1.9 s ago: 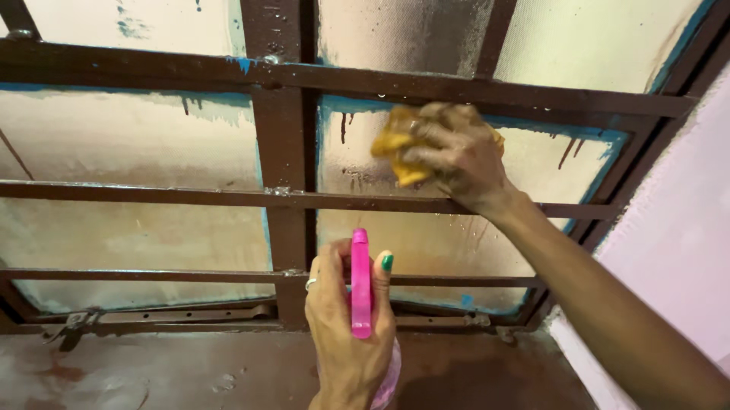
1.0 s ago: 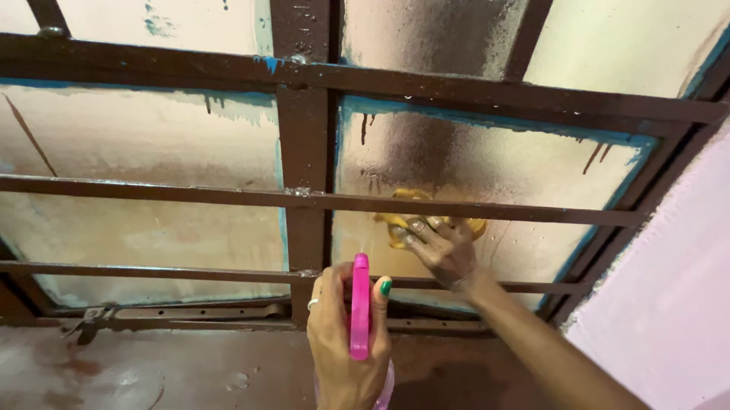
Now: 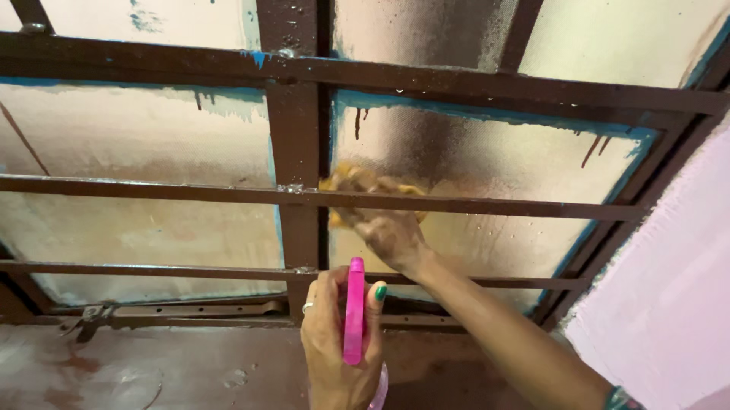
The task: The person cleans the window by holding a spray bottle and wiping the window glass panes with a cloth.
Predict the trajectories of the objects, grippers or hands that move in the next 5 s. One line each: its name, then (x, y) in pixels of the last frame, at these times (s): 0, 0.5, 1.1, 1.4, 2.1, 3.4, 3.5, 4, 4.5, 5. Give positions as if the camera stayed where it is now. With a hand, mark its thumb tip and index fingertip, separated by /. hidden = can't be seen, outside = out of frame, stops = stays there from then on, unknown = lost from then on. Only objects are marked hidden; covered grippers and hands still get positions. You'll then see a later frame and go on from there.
pink spray bottle: (357, 341) (380, 341) (366, 340) (361, 336) (383, 350) (455, 375) (467, 379) (468, 383) (430, 378) (394, 374)
yellow cloth: (365, 195) (409, 230) (393, 214) (416, 215) (430, 197) (527, 202) (528, 204) (534, 232) (514, 205) (458, 213)
brown-framed frosted glass window shutter: (468, 208) (468, 208) (468, 208) (468, 208) (468, 208) (493, 203) (494, 202) (480, 200) (455, 198) (445, 190)
left hand: (379, 284)/(355, 272) (402, 290)/(379, 279) (383, 287)/(364, 284) (382, 284)/(364, 279) (408, 296)/(389, 296) (479, 317)/(458, 317) (496, 324)/(473, 324) (494, 330)/(473, 324) (452, 323)/(432, 316) (412, 317)/(399, 319)
right hand: (349, 210)/(332, 197) (401, 243)/(385, 249) (377, 228)/(364, 233) (420, 234)/(397, 214) (435, 208)/(408, 202) (533, 210)/(512, 211) (527, 213)/(510, 213) (535, 243)/(517, 252) (518, 213)/(500, 209) (438, 230)/(432, 232)

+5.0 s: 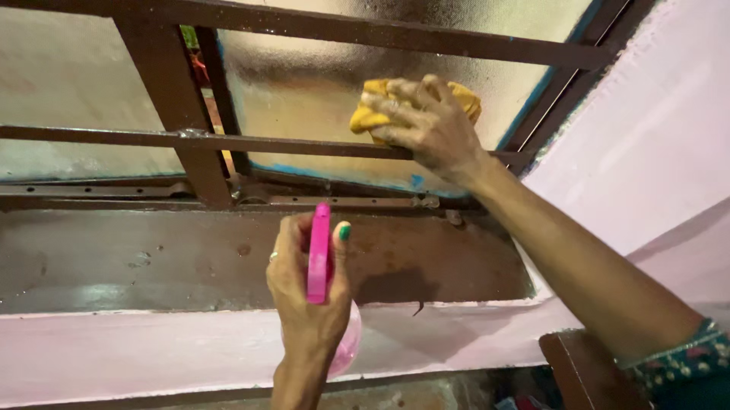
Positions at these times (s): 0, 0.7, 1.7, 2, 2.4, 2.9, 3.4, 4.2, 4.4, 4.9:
pink spray bottle: (323, 287) (266, 277) (261, 253) (269, 251) (277, 254) (295, 250) (335, 271) (389, 265) (395, 267) (402, 270)
yellow cloth: (408, 110) (343, 96) (296, 56) (274, 37) (315, 55) (350, 103) (444, 109) (498, 108) (486, 131) (507, 117)
brown-framed frosted glass window shutter: (388, 48) (374, 44) (367, 49) (365, 43) (366, 49) (367, 46) (385, 52) (417, 47) (421, 52) (416, 63)
left hand: (345, 225)/(331, 228) (283, 214)/(269, 223) (277, 199)/(258, 195) (285, 197)/(267, 192) (296, 199)/(280, 197) (317, 194)/(297, 189) (360, 214)/(342, 213) (416, 215)/(395, 208) (421, 215)/(400, 207) (431, 215)/(411, 207)
right hand: (384, 131)/(378, 133) (327, 110)/(313, 121) (290, 76)/(273, 84) (271, 77)/(246, 64) (297, 75)/(270, 65) (334, 113)/(322, 122) (438, 118)/(422, 118) (516, 126)/(482, 113) (496, 139)/(464, 143) (515, 137)/(494, 117)

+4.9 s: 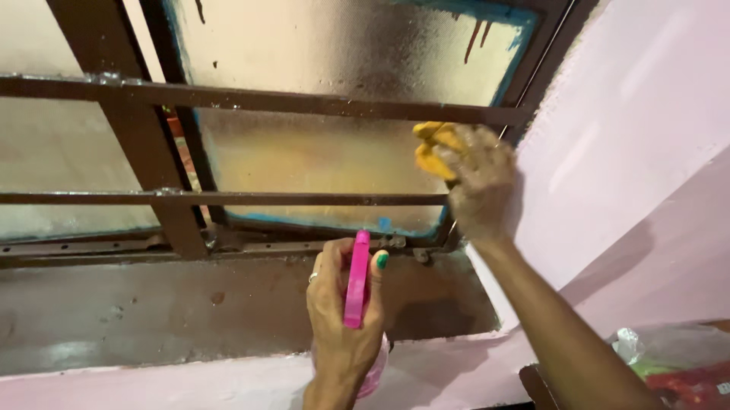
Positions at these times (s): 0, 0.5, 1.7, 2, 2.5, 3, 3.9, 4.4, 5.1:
pink spray bottle: (356, 311) (355, 295) (347, 229) (342, 227) (356, 232) (302, 234) (186, 239) (163, 257) (133, 269)
yellow cloth: (451, 150) (489, 123) (446, 71) (448, 56) (440, 81) (383, 84) (248, 46) (215, 53) (190, 86)
brown-framed frosted glass window shutter: (347, 114) (350, 116) (348, 129) (342, 125) (337, 127) (338, 128) (332, 130) (335, 125) (307, 117)
left hand: (379, 253)/(361, 246) (382, 232)/(363, 234) (379, 156)/(361, 162) (373, 156)/(356, 162) (398, 163)/(379, 155) (329, 152)/(314, 165) (199, 148)/(183, 153) (178, 177)/(158, 179) (142, 198)/(126, 200)
right hand: (461, 168)/(439, 151) (492, 138)/(480, 126) (416, 90)/(393, 77) (411, 70)/(409, 47) (400, 98)/(404, 88) (358, 107)/(342, 94) (249, 82)/(210, 53) (216, 77)/(162, 81) (183, 111)/(153, 92)

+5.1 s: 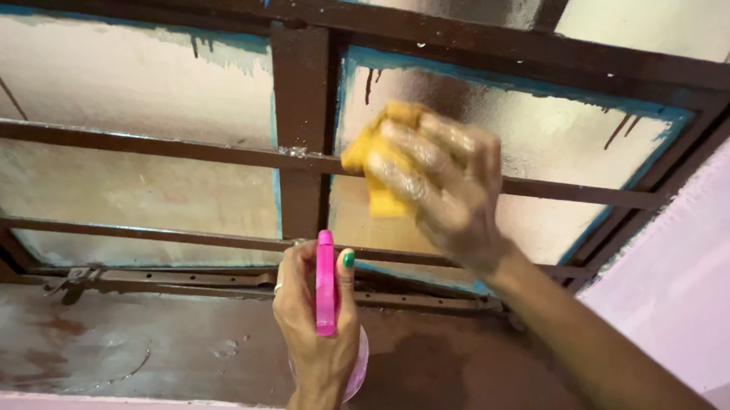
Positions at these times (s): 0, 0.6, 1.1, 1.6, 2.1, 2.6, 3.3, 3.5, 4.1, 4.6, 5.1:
pink spray bottle: (330, 314) (332, 356) (326, 352) (363, 347) (365, 345) (381, 344) (431, 376) (449, 377) (485, 397) (498, 391) (511, 392)
yellow cloth: (397, 159) (381, 288) (389, 233) (408, 223) (401, 227) (390, 224) (455, 245) (471, 253) (519, 254) (523, 265) (527, 259)
brown-framed frosted glass window shutter: (485, 188) (485, 188) (471, 172) (475, 159) (471, 166) (468, 166) (467, 173) (468, 180) (470, 176) stops
left hand: (345, 252)/(328, 250) (355, 304)/(337, 290) (349, 300)/(330, 293) (387, 300)/(372, 290) (382, 294)/(366, 298) (394, 303)/(373, 303) (445, 333)/(425, 327) (464, 330)/(441, 322) (508, 344)/(482, 340) (524, 342)/(497, 336) (539, 349)/(512, 335)
right hand: (380, 178)/(375, 166) (370, 305)/(358, 296) (389, 243)/(368, 235) (417, 248)/(398, 229) (415, 249)/(388, 243) (385, 239)/(363, 239) (457, 256)/(439, 250) (479, 262)/(449, 254) (535, 268)/(508, 255) (540, 282)/(516, 272) (541, 279)/(527, 265)

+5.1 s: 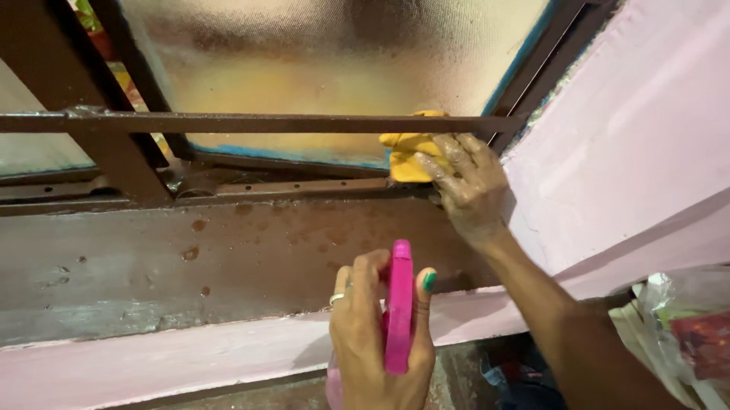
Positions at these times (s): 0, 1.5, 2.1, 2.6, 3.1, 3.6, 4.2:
pink spray bottle: (392, 336) (272, 339) (215, 348) (207, 352) (213, 360) (239, 364) (268, 374)
yellow cloth: (422, 148) (270, 144) (206, 95) (279, 136) (279, 107) (340, 127) (388, 140)
brown-framed frosted glass window shutter: (336, 23) outside outside outside outside outside outside
left hand: (427, 273)/(395, 259) (290, 262)/(261, 265) (234, 275)/(203, 283) (229, 278)/(197, 280) (242, 285)/(209, 288) (262, 288)/(234, 280) (295, 289)/(269, 287)
right hand: (440, 171)/(423, 155) (265, 151)/(241, 150) (201, 131)/(187, 89) (287, 160)/(268, 161) (297, 134)/(285, 133) (355, 152)/(324, 135) (403, 157)/(381, 150)

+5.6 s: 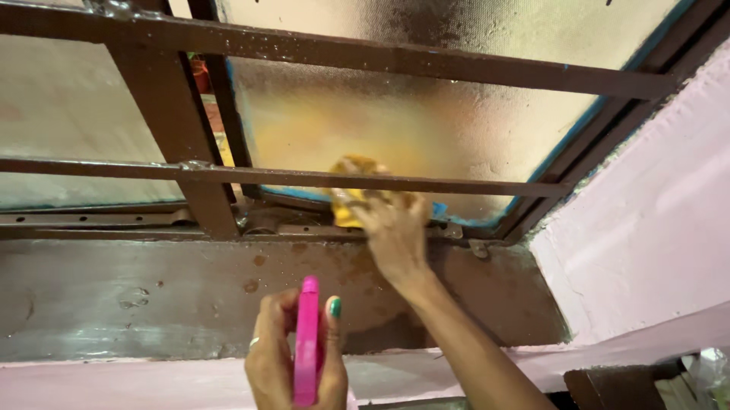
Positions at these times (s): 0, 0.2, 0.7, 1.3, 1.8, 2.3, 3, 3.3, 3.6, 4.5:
pink spray bottle: (307, 362) (312, 366) (283, 370) (286, 363) (287, 353) (303, 340) (316, 352) (326, 359) (328, 367) (324, 363)
yellow cloth: (367, 191) (417, 190) (349, 188) (387, 201) (324, 187) (371, 177) (428, 198) (471, 212) (423, 202) (429, 210)
brown-framed frosted glass window shutter: (411, 71) (417, 68) (413, 77) (417, 94) (417, 84) (419, 81) (425, 80) (411, 82) (417, 79) (411, 80)
left hand: (332, 304)/(312, 301) (336, 309)/(315, 305) (310, 316)/(283, 311) (316, 308)/(293, 301) (316, 306)/(295, 294) (331, 293)/(309, 283) (347, 301)/(324, 288) (357, 309)/(333, 298) (355, 312)/(333, 300) (353, 303)/(332, 298)
right hand: (370, 213)/(352, 202) (428, 215)/(407, 187) (352, 217)/(330, 168) (390, 232)/(377, 189) (337, 212)/(306, 180) (360, 215)/(372, 175) (413, 220)/(456, 192) (461, 208)/(510, 203) (413, 220)/(455, 193) (429, 208)/(477, 203)

